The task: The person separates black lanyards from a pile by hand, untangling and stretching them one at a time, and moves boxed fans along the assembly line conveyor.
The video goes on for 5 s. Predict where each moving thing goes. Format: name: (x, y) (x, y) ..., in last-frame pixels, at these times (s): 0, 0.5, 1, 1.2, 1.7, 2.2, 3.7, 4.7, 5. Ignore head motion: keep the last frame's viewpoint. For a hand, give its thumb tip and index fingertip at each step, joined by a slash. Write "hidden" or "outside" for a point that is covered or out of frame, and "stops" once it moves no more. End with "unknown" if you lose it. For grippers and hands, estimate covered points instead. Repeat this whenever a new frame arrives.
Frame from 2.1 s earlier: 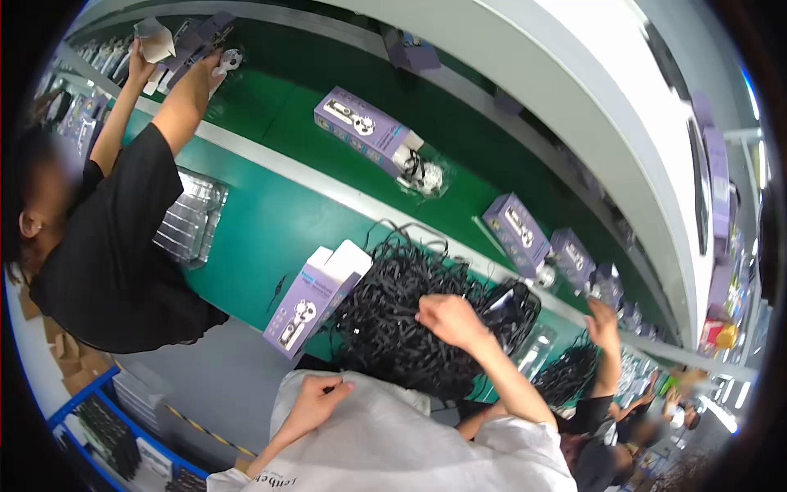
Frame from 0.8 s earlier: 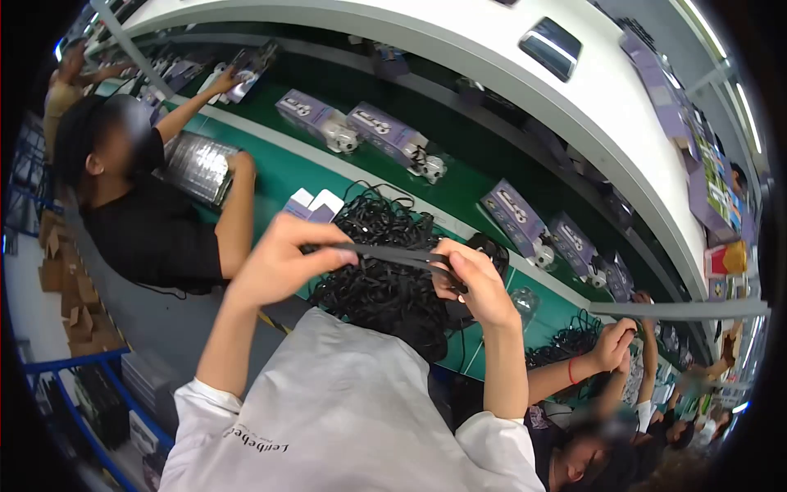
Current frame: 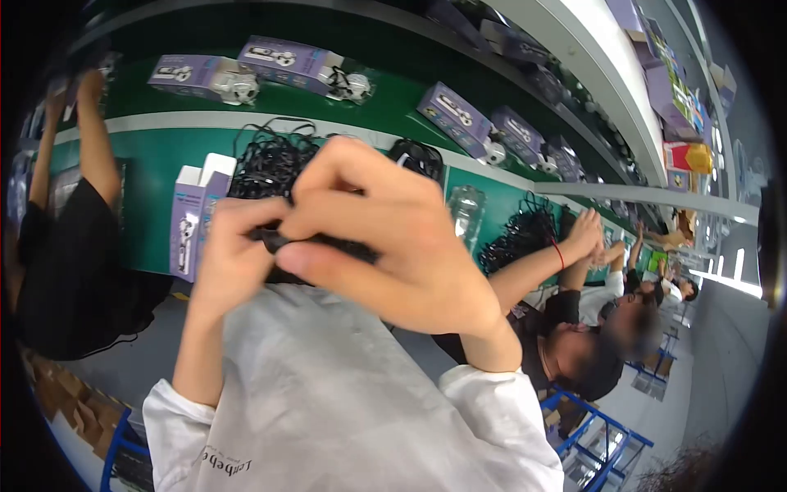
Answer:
black lanyard: (295, 241) (299, 279) (236, 275) (200, 232) (279, 62) (277, 84) (343, 97) stops
black lanyard: hidden hidden hidden hidden hidden hidden (215, 180) (228, 184) (202, 218)
left hand: (292, 236)/(290, 225) (297, 289)/(290, 275) (227, 286)/(230, 269) (160, 259)/(161, 224) (198, 260)/(200, 259) (206, 250)/(208, 249) (85, 243)/(78, 262) (147, 215)/(153, 206) (142, 240)/(151, 227)
right hand: (297, 259)/(289, 233) (326, 307)/(333, 184) (227, 290)/(202, 245) (216, 239)/(203, 215) (271, 41)/(275, 52) (277, 95)/(277, 69) (195, 236)/(216, 237) (135, 284)/(134, 116) (150, 242)/(150, 225)

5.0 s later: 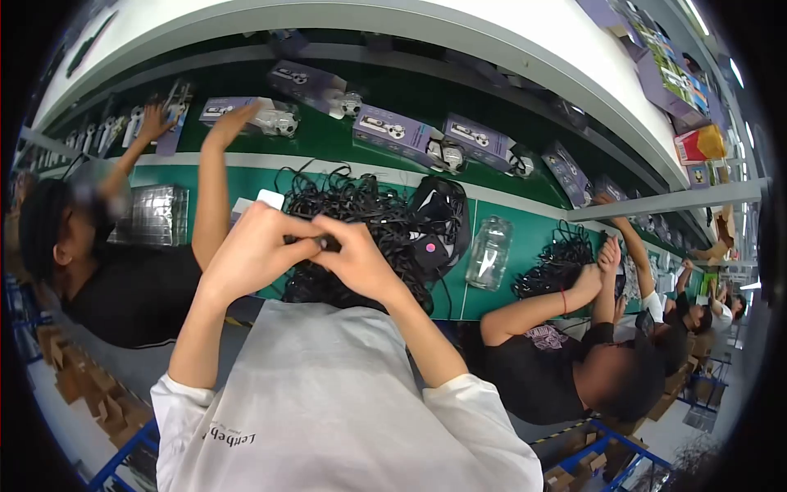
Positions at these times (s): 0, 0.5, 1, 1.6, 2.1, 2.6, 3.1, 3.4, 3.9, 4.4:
black lanyard: (322, 242) (322, 260) (303, 119) (328, 121) stops
black lanyard: hidden hidden hidden (306, 197) (319, 119) (468, 142) (273, 266) (283, 270) (299, 269) (224, 229)
left hand: (311, 249)/(316, 240) (268, 268)/(261, 277) (260, 282)/(249, 294) (262, 284)/(253, 296) (324, 184)/(327, 184) (353, 123)/(287, 149) (192, 271)/(194, 280) (319, 275)/(315, 261) (288, 274)/(287, 264) (214, 234)/(221, 220)
right hand: (309, 253)/(309, 239) (313, 248)/(320, 252) (287, 119)/(296, 108) (309, 204)/(306, 195) (291, 48)/(295, 4) (501, 252)/(483, 129) (337, 267)/(344, 271) (288, 281)/(292, 267) (302, 307)/(327, 213) (223, 236)/(225, 238)

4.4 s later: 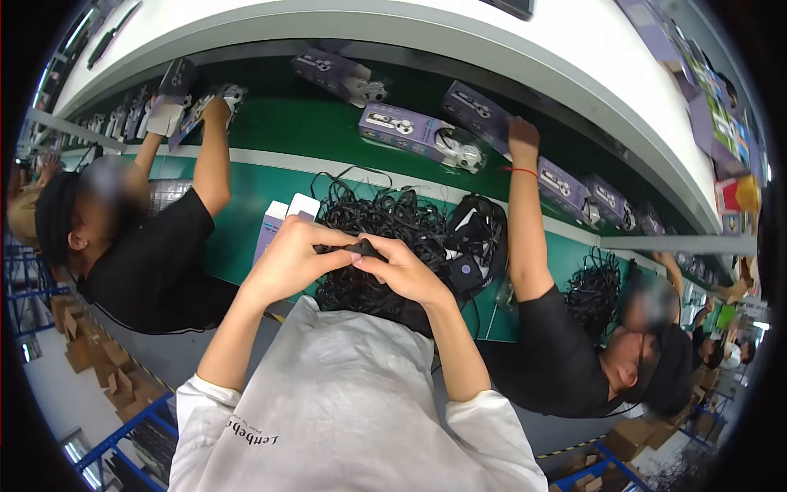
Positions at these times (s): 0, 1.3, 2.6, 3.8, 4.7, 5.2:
black lanyard: hidden hidden (375, 192) (492, 198) (364, 276) (541, 262)
left hand: (347, 254)/(355, 238) (298, 292)/(301, 295) (318, 316)/(322, 318) (507, 211)/(468, 244) (349, 263)/(343, 213) (495, 283)/(480, 286)
right hand: (354, 257)/(351, 257) (374, 102)/(380, 93) (381, 192)/(384, 192) (592, 253)/(576, 257) (418, 320)/(420, 298) (582, 313)/(566, 290)

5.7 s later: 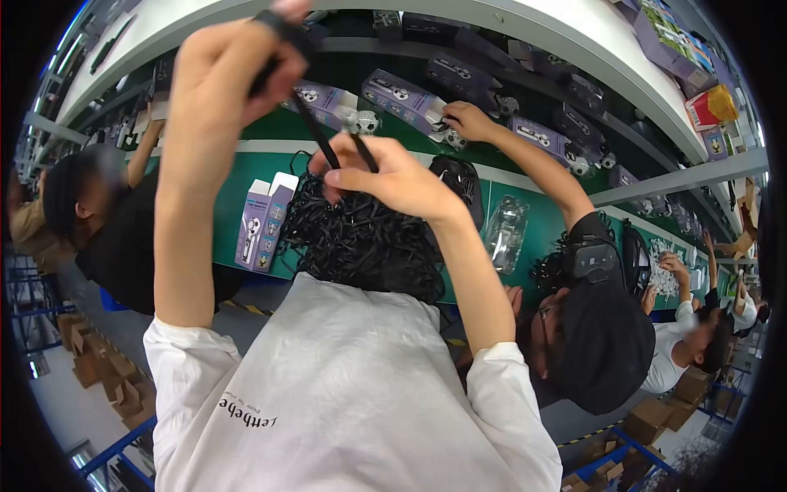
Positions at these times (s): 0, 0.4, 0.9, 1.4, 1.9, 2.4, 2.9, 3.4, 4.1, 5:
black lanyard: (305, 111) (315, 217) (338, 174) (299, 195) (259, 179) hidden hidden hidden hidden hidden
black lanyard: hidden hidden hidden hidden hidden hidden (286, 138) (257, 125) (218, 94) (277, 91)
left hand: (273, 17)/(290, 58) (277, 238)/(278, 200) (306, 184)/(310, 181) (292, 197)/(297, 192) (248, 177)/(257, 162) (215, 204)/(218, 201) (225, 221)/(228, 220) (231, 224)/(234, 221) (191, 100)/(196, 115) (296, 205)/(309, 152)
right hand: (325, 179)/(319, 172) (316, 221)/(320, 212) (378, 183)/(379, 157) (288, 202)/(286, 172) (258, 183)/(254, 183) (278, 86)/(285, 84) (298, 157)/(305, 157) (277, 122)/(283, 128) (283, 33)/(321, 20) (253, 68)/(283, 52)

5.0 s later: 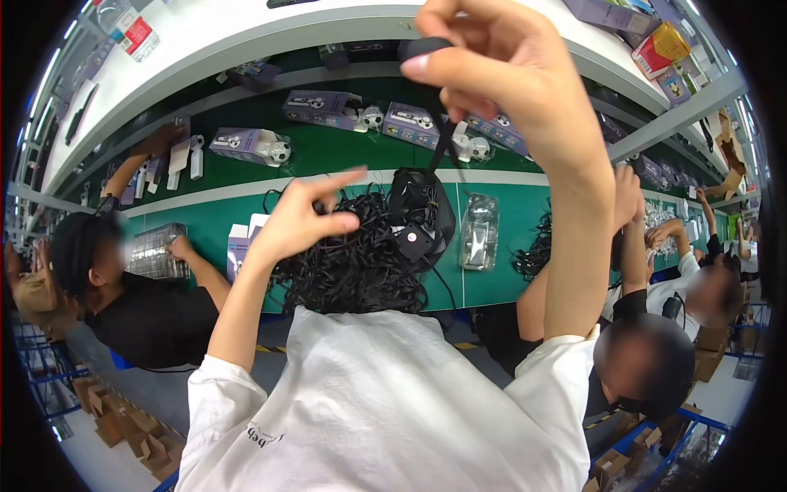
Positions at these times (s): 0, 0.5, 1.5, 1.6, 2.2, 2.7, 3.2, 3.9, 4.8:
black lanyard: (433, 86) (433, 93) (326, 153) (360, 138) (373, 174) (315, 218) (303, 147) (326, 151) (326, 151)
left hand: (358, 227)/(361, 172) (432, 134)/(431, 140) (365, 180)/(365, 157) (366, 162)/(367, 168) (359, 179)/(360, 173) (305, 222)/(312, 209) (256, 265)/(257, 269) (279, 276)/(274, 289) (312, 287)/(309, 300)
right hand: (395, 58)/(424, 48) (451, 77)/(462, 73) (331, 166)/(330, 159) (372, 138)/(370, 148) (341, 186)/(343, 145) (315, 228)/(312, 223) (310, 157)/(309, 143) (327, 202)/(334, 198) (332, 191)/(337, 187)

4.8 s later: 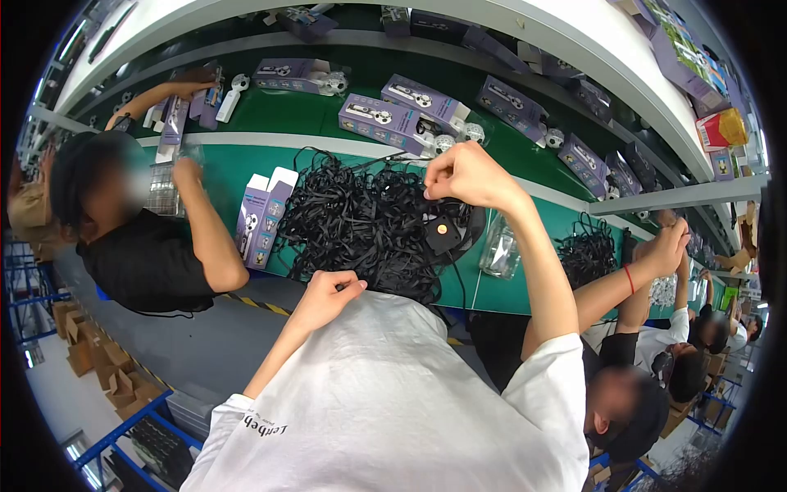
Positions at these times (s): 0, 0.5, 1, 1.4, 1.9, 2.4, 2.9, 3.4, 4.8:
black lanyard: (425, 191) (418, 120) (445, 71) (300, 225) (331, 211) (328, 230) (297, 211) hidden hidden
purple boxed fan: (387, 124) (387, 124) (387, 124) (387, 124) (387, 124) (387, 124) (387, 124) (387, 124) (463, 136)
left hand: (362, 285)/(353, 297) (401, 200)/(395, 155) (517, 32)/(453, 42) (250, 265)/(249, 259) (303, 238)/(306, 231) (319, 238)/(322, 232) (293, 214)/(298, 200) (284, 200)/(272, 213) (313, 183)/(313, 173)
right hand: (432, 191)/(437, 188) (434, 69)/(438, 83) (645, 115)/(655, 24) (361, 206)/(375, 210) (380, 213)/(379, 203) (298, 253)/(289, 204) (306, 211)/(309, 214) (374, 73)/(379, 75) (451, 142)/(451, 131)

